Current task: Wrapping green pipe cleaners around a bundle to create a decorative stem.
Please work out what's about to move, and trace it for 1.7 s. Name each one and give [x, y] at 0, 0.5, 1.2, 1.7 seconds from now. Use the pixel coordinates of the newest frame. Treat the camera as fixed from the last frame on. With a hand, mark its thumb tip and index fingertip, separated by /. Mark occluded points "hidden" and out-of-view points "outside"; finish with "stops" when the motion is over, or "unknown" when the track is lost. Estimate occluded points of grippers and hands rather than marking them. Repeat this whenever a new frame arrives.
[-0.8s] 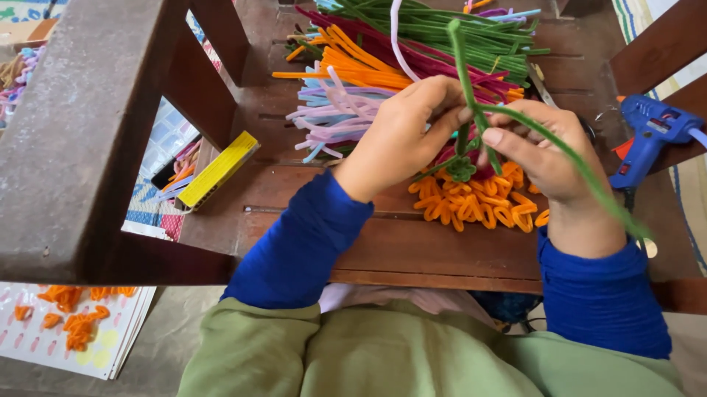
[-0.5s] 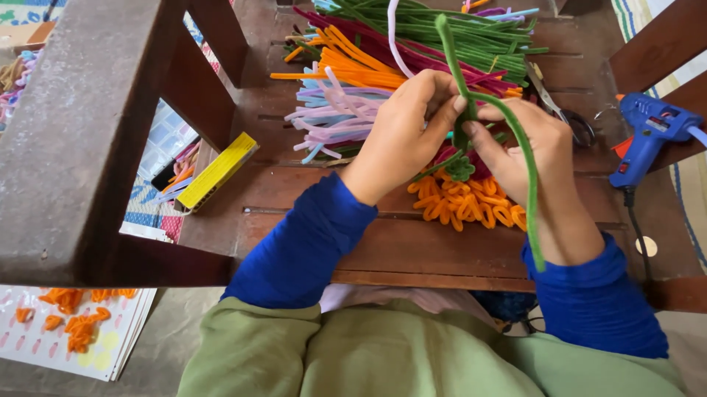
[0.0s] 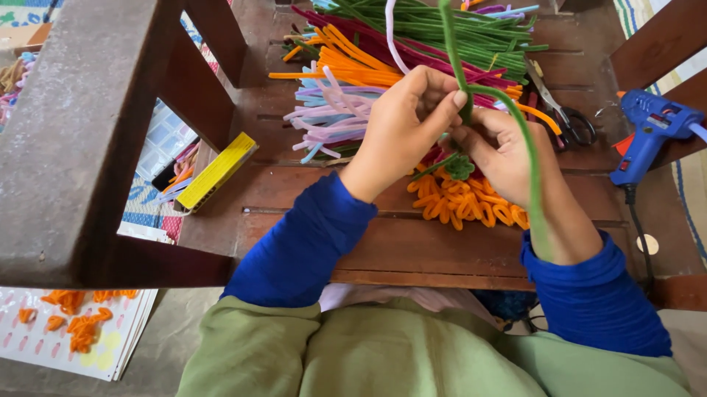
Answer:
green pipe cleaner stem bundle: [465, 97] [471, 95] [484, 109] [494, 114]
left hand: [461, 100]/[455, 96] [470, 104]/[477, 82] [481, 124]/[472, 135] [467, 147]/[478, 131]
right hand: [452, 128]/[445, 129] [460, 125]/[451, 123] [486, 111]/[491, 111] [504, 121]/[502, 117]

